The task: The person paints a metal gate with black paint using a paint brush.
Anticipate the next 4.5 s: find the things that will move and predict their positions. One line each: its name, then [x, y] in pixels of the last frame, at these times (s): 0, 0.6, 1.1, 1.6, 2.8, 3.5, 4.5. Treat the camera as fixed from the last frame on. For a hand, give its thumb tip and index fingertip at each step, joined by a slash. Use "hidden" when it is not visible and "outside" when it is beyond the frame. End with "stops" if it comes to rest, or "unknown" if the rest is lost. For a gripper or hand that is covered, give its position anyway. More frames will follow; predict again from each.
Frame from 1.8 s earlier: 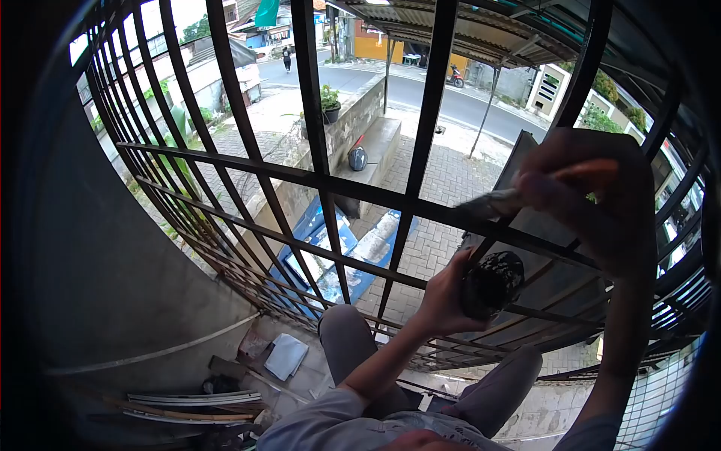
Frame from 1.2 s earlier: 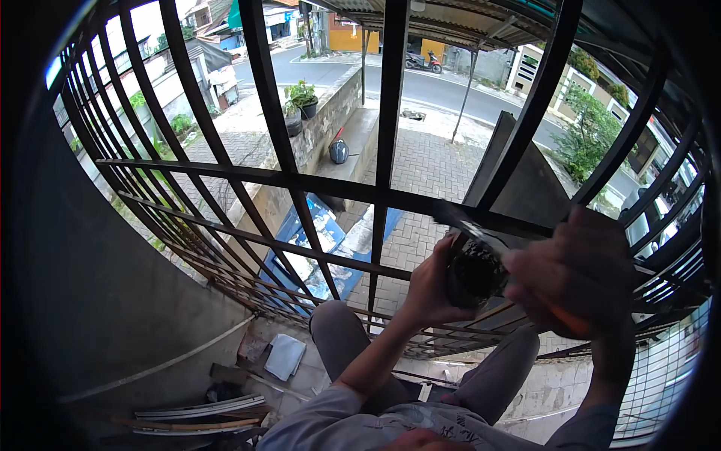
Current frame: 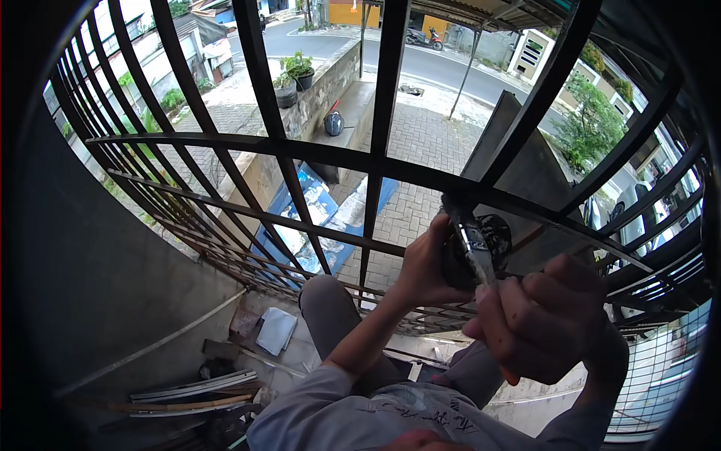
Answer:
paint brush with orange handle: [486, 274] [457, 251] [444, 278] [337, 221] [366, 210] [349, 202] [323, 200]
plastic cup of black paint: [478, 250] [486, 245] [487, 244] [460, 214] hidden hidden hidden
left hand: [476, 289]/[455, 214] [476, 275]/[460, 218] [471, 273]/[458, 218] [442, 300]/[459, 247] [452, 238]/[456, 217] [459, 251]/[468, 221] [460, 251]/[459, 223]
right hand: [471, 317]/[482, 299] [441, 304]/[456, 288] [450, 325]/[441, 313] [353, 280]/[349, 271] [376, 264]/[380, 261] [366, 261]/[367, 244] [334, 255]/[340, 238]

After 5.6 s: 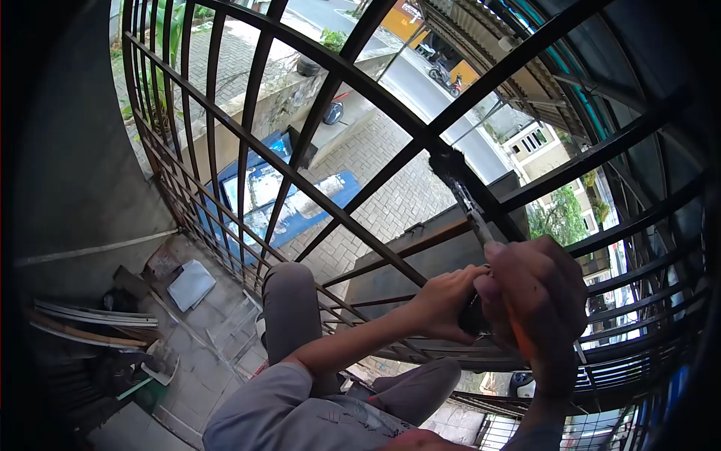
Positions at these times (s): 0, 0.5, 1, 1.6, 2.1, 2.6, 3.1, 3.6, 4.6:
paint brush with orange handle: [484, 235] [476, 220] [473, 221] [504, 255] [490, 251] [503, 336] [453, 237] [458, 234] [447, 207]
plastic cup of black paint: [474, 312] [478, 314] [476, 316] [475, 312] [472, 315] [491, 308] [467, 324] [466, 323] [472, 322]
left hand: [473, 335]/[489, 272] [470, 339]/[486, 275] [468, 336]/[487, 275] [468, 337]/[486, 275] [470, 338]/[487, 273] [472, 340]/[486, 266] [469, 340]/[488, 281] [468, 336]/[484, 284] [471, 340]/[487, 301]
right hand: [480, 282]/[495, 261] [476, 271]/[486, 249] [467, 281]/[480, 253] [475, 285]/[491, 257] [475, 298]/[489, 268] [501, 378]/[518, 338] [451, 285]/[460, 255] [457, 271]/[459, 241] [436, 271]/[455, 247]

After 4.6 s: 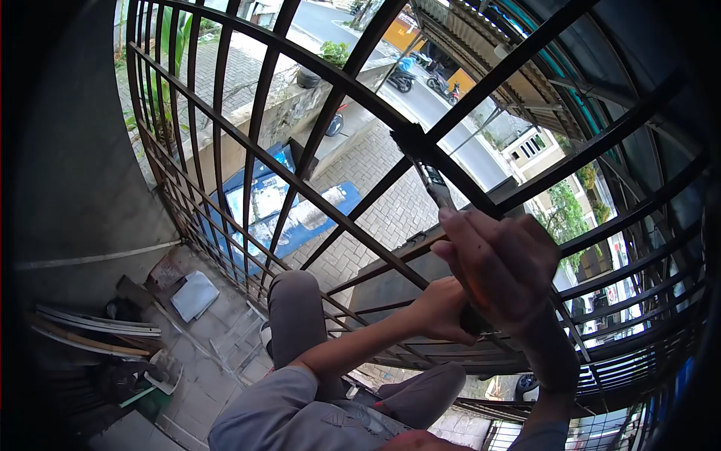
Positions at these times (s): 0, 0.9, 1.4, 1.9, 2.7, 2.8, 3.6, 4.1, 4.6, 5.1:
paint brush with orange handle: [444, 203] [470, 183] [474, 183] [460, 200] [534, 294] [539, 303] [513, 287] [557, 343] [514, 380] [425, 388]
plastic cup of black paint: [475, 320] [488, 308] [488, 306] [480, 313] [492, 309] [491, 307] [489, 307] [489, 307] [486, 308] [478, 303]
left hand: [475, 338]/[490, 299] [469, 337]/[488, 274] [470, 337]/[487, 271] [471, 340]/[488, 281] [471, 337]/[486, 271] [471, 337]/[487, 271] [467, 335]/[478, 279] [473, 338]/[486, 271] [471, 337]/[485, 269] [463, 337]/[479, 266]
right hand: [437, 263]/[453, 239] [481, 218]/[491, 196] [496, 216]/[506, 193] [467, 253]/[471, 224] [518, 331]/[534, 311] [524, 339]/[541, 321] [498, 326]/[515, 309] [546, 373]/[558, 358] [519, 392]/[519, 381] [432, 391]/[433, 383]

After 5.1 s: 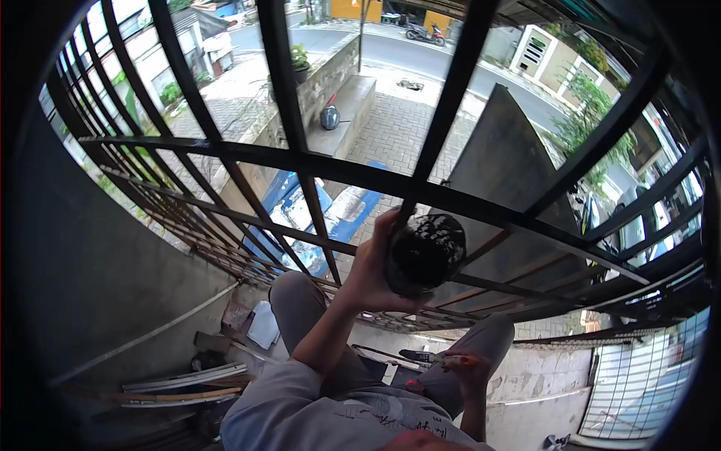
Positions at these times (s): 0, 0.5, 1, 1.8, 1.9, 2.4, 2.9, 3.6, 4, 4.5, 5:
paint brush with orange handle: [439, 359] [485, 350] [480, 338] [451, 343] [450, 342] [451, 336] [439, 339] [445, 333] [436, 338] [452, 345] [479, 357]
plastic cup of black paint: [426, 253] [400, 253] [400, 253] [393, 253] [390, 251] [396, 254] hidden hidden hidden [406, 253] [413, 251]
left hand: [425, 299]/[404, 208] [413, 293]/[384, 205] [412, 294]/[380, 205] [414, 293]/[359, 199] [413, 293]/[356, 199] [410, 294]/[377, 206] unknown
right hand: [447, 360]/[450, 351] [518, 347]/[500, 341] [514, 345]/[494, 327] [482, 352]/[459, 343] [478, 351]/[458, 342] [489, 346]/[462, 333] [475, 349]/[444, 338] [481, 346]/[452, 332] [475, 344]/[445, 335] [493, 350]/[467, 346] [526, 348]/[502, 349]

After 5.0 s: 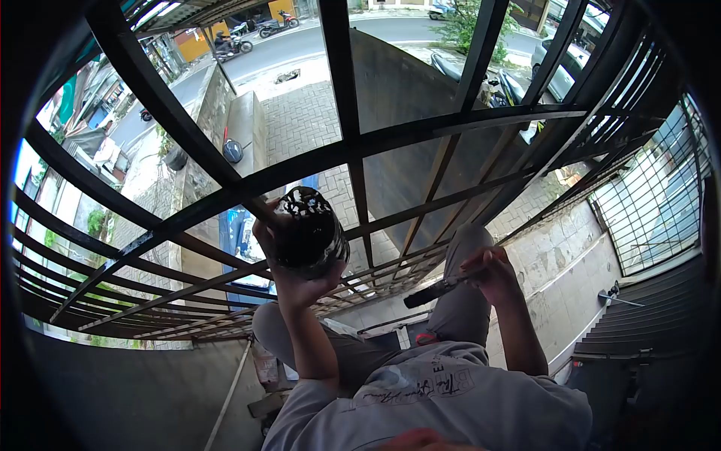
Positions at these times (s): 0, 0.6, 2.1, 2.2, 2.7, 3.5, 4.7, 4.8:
paint brush with orange handle: [451, 283] [451, 271] [452, 215] [448, 210] [366, 245] [333, 240] [344, 242] [341, 246]
plastic cup of black paint: [308, 232] [307, 231] [320, 228] [321, 229] [325, 232] [329, 239] [324, 231] [324, 232]
left hand: [341, 263]/[273, 207] [340, 263]/[275, 208] [356, 258]/[275, 202] [357, 258]/[274, 202] [364, 261]/[274, 202] [361, 254]/[253, 208] [358, 246]/[252, 207] [359, 247]/[252, 208]
right hand: [493, 248]/[471, 262] [478, 251]/[459, 261] [573, 226]/[489, 183] [579, 233]/[495, 179] [419, 317]/[378, 246] [375, 289]/[332, 242] [374, 280]/[346, 252] [371, 285]/[343, 255]

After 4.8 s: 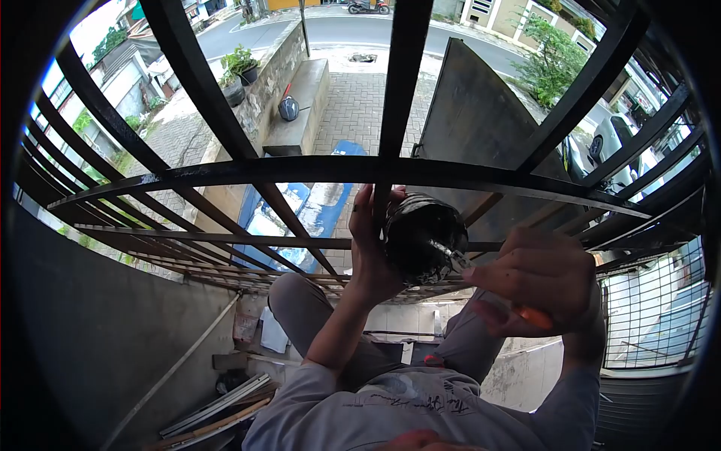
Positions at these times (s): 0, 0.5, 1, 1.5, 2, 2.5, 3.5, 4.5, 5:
paint brush with orange handle: [464, 266] [461, 258] [465, 250] [473, 251] [460, 267] [443, 251] [459, 253] [512, 241] [501, 254]
plastic cup of black paint: [422, 238] [425, 237] [424, 238] [424, 237] [424, 235] [427, 234] [431, 235] [421, 226] [404, 222]
left hand: [442, 263]/[360, 184] [442, 252]/[367, 185] [440, 249]/[369, 185] [441, 250]/[369, 184] [444, 254]/[368, 184] [439, 250]/[372, 186] [439, 253]/[375, 186] [434, 258]/[376, 187] [428, 254]/[370, 186]
right hand: [473, 310]/[472, 277] [466, 302]/[469, 267] [469, 313]/[470, 255] [481, 280]/[463, 237] [476, 286]/[467, 270] [454, 267]/[443, 248] [471, 267]/[464, 251] [546, 258]/[553, 232] [518, 260]/[521, 240]

